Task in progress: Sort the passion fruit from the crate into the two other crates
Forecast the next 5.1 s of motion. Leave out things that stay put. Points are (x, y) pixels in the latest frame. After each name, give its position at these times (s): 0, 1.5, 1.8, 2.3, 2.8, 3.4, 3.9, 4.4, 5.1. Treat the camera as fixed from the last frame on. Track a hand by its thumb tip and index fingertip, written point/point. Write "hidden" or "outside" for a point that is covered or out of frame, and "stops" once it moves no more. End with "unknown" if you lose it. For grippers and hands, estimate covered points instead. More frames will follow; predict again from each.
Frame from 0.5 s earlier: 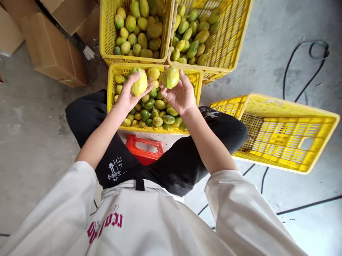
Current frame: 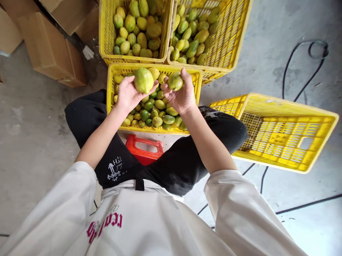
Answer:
large yellow-green fruit: (143, 80) (143, 88) (146, 85) (144, 86) (148, 82) (143, 86) (143, 86) (143, 81) (141, 85)
small green fruit: (175, 81) (170, 86) (169, 83) (173, 88) (171, 82) (169, 85) (173, 86) (170, 82) (171, 83)
left hand: (134, 74)/(143, 68) (146, 78)/(147, 77) (138, 75)/(146, 72) (146, 79)/(148, 72) (142, 78)/(150, 65) (141, 73)/(148, 68) (139, 74)/(148, 69) (132, 72)/(145, 67) (134, 72)/(143, 70)
right hand: (180, 60)/(173, 75) (166, 73)/(169, 79) (176, 68)/(170, 75) (169, 76)/(175, 79) (177, 70)/(174, 74) (168, 77)/(172, 75) (169, 76)/(174, 76) (172, 72)/(171, 77) (171, 72)/(172, 77)

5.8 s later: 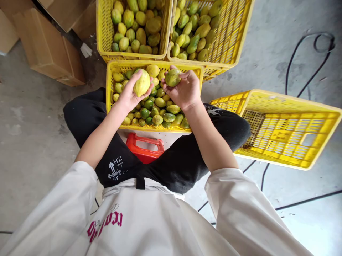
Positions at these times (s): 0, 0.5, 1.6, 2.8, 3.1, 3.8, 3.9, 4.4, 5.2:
large yellow-green fruit: (141, 83) (140, 83) (142, 83) (140, 97) (139, 98) (134, 6) hidden hidden hidden
small green fruit: (173, 78) (174, 83) (172, 83) (195, 45) hidden hidden hidden hidden hidden
left hand: (132, 65)/(143, 66) (139, 71)/(141, 64) (143, 72)/(145, 68) (135, 84)/(139, 87) (134, 87)/(138, 89) (121, 32)/(128, 32) (127, 47)/(130, 48) (145, 104)/(140, 107) (151, 117)/(152, 117)
right hand: (176, 68)/(175, 72) (171, 72)/(175, 74) (170, 66)/(171, 76) (206, 48)/(201, 43) (210, 49)/(206, 44) (193, 63)/(196, 64) (193, 63)/(196, 64) (161, 92)/(161, 90) (144, 102)/(141, 99)

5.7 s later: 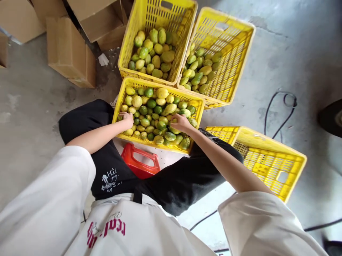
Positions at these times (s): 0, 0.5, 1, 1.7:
oval yellow fruit: (121, 118) (135, 124) (166, 114) (142, 135)
small yellow-green fruit: hidden hidden (178, 112) (168, 125)
left hand: (136, 115)/(137, 114) (147, 115)/(144, 112) (158, 116)/(161, 99) (144, 112)/(142, 115)
right hand: (169, 124)/(171, 121) (179, 119)/(178, 120) (176, 107)/(179, 106) (165, 116)/(167, 118)

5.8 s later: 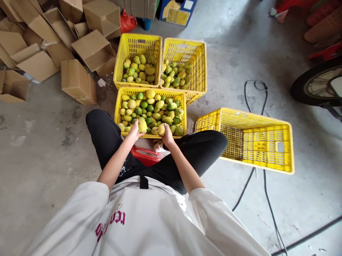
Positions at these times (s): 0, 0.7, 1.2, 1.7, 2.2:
left hand: (139, 116)/(141, 121) (146, 119)/(145, 120) (146, 119)/(142, 122) (143, 119)/(143, 122) (139, 120)/(143, 122)

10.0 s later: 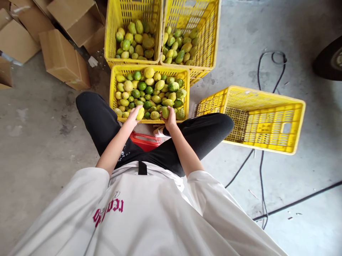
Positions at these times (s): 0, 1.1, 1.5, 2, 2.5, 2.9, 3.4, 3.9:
right hand: (168, 104)/(164, 109) (161, 104)/(162, 108) (167, 103)/(163, 109) (168, 102)/(165, 109) unknown

